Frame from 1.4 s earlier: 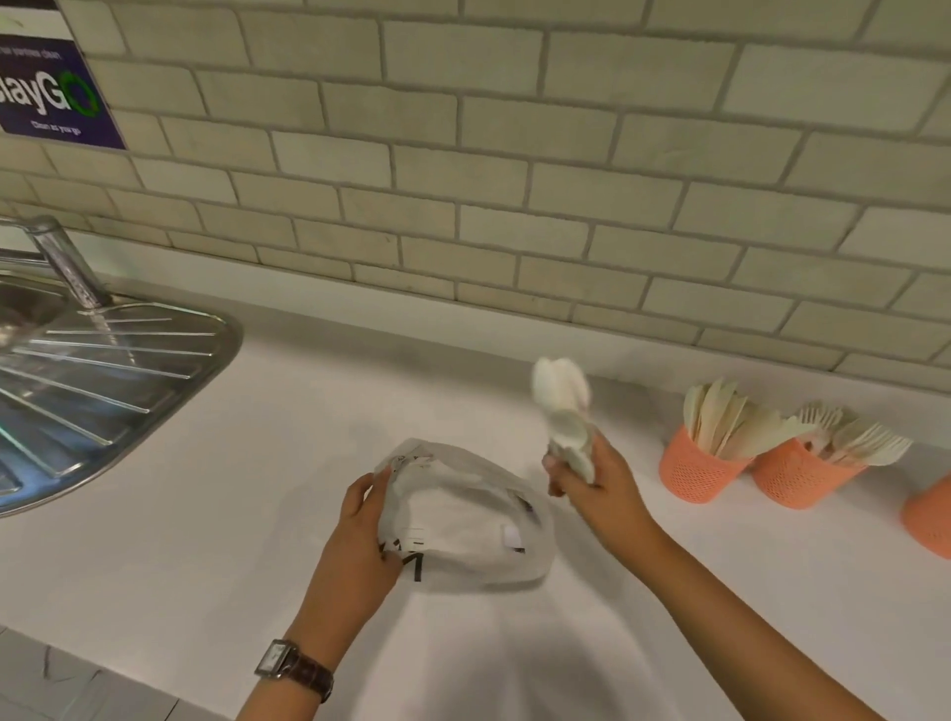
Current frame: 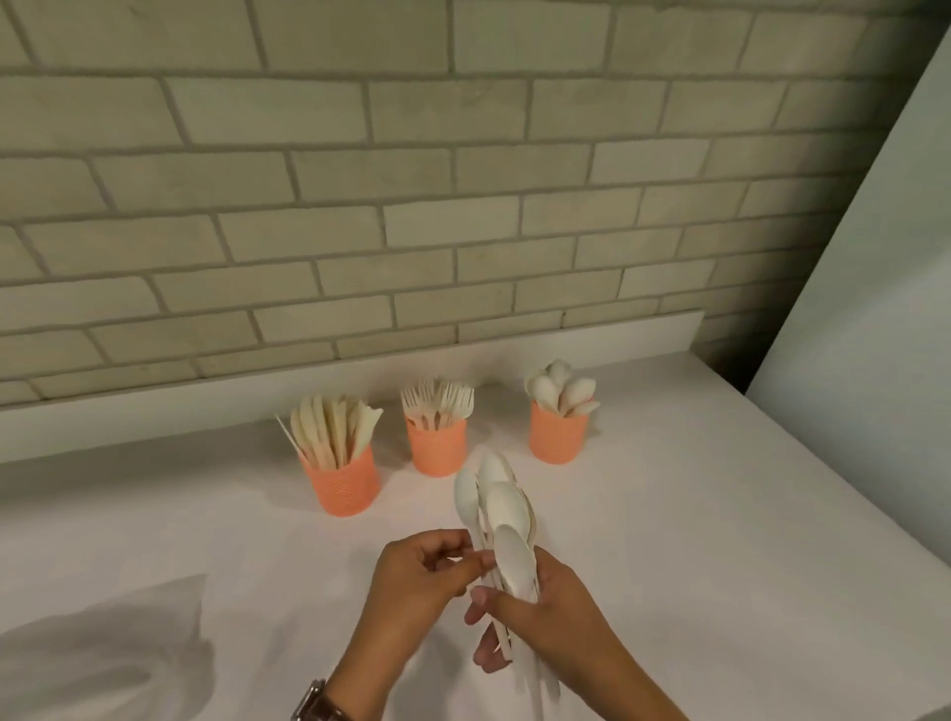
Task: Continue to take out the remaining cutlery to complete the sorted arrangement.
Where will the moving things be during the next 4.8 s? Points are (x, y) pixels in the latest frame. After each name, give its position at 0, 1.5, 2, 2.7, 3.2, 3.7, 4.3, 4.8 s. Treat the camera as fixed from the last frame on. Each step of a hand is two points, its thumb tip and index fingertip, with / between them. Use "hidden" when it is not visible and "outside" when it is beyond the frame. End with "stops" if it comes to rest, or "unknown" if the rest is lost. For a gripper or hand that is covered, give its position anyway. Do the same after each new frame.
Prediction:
bunch of white plastic cutlery: (505, 547) (720, 490) (706, 440) (725, 428) (702, 423) (691, 420) (620, 448) (623, 445)
small white plastic spoon: hidden hidden (689, 448) (576, 356) (569, 398) hidden hidden hidden
white plastic forks: hidden hidden hidden hidden hidden (663, 419) (572, 462) (447, 390)
left hand: (489, 559)/(490, 544) (588, 398)/(570, 385) (705, 476)/(698, 455) (580, 357)/(586, 356) (580, 414)/(562, 412) (673, 434)/(672, 431) (589, 472)/(591, 479) (453, 397)/(468, 406)
right hand: (474, 593)/(479, 565) (681, 501)/(675, 498) (657, 477)/(676, 466) (689, 465)/(690, 458) (664, 456)/(676, 445) (675, 422)/(661, 471) (591, 454)/(564, 485) (597, 455)/(585, 476)

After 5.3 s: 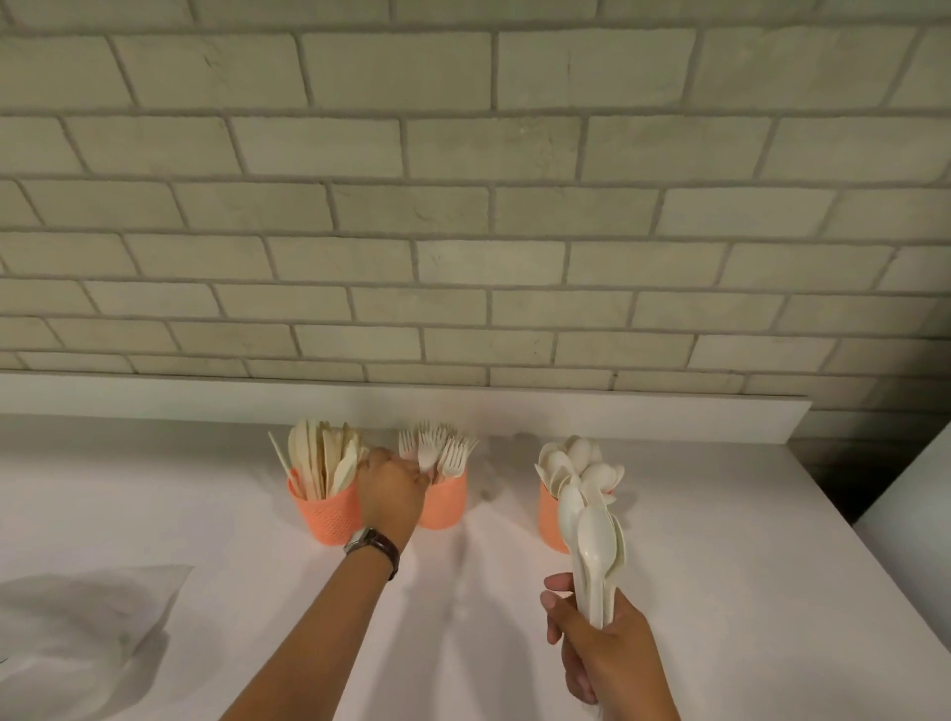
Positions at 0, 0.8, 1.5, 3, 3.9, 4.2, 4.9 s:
bunch of white plastic cutlery: (594, 562) (549, 576) (582, 574) (617, 629) (760, 617) (754, 609) (679, 433)
few white plastic spoons: hidden (541, 583) (530, 609) (534, 619) (594, 453) (589, 464) hidden
left hand: (427, 473)/(417, 479) (573, 645)/(578, 633) (522, 607)/(563, 607) (554, 651)/(565, 617) (595, 461)/(581, 462) (589, 486)/(580, 471) (499, 553)/(499, 527)
right hand: (546, 598)/(545, 594) (508, 654)/(514, 631) (573, 613)/(535, 605) (623, 655)/(582, 635) outside/(724, 637) (700, 645)/(701, 625) (633, 439)/(648, 435)

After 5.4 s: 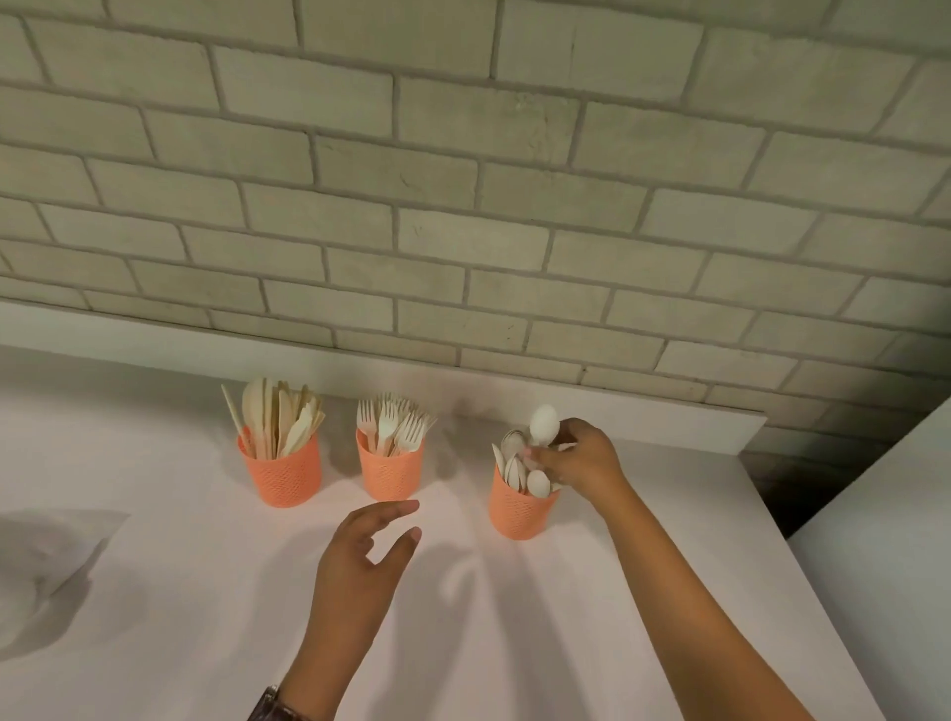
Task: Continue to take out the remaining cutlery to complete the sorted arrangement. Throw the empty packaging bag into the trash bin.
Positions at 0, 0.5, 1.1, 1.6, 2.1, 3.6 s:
translucent plastic packaging bag: (45, 572) (45, 572) (45, 572) (45, 572) outside outside
left hand: (417, 531)/(425, 501) (428, 540)/(433, 514) (238, 578)/(248, 563) outside outside outside
right hand: (520, 449)/(544, 436) (531, 443)/(543, 406) (369, 565)/(371, 514) outside outside outside

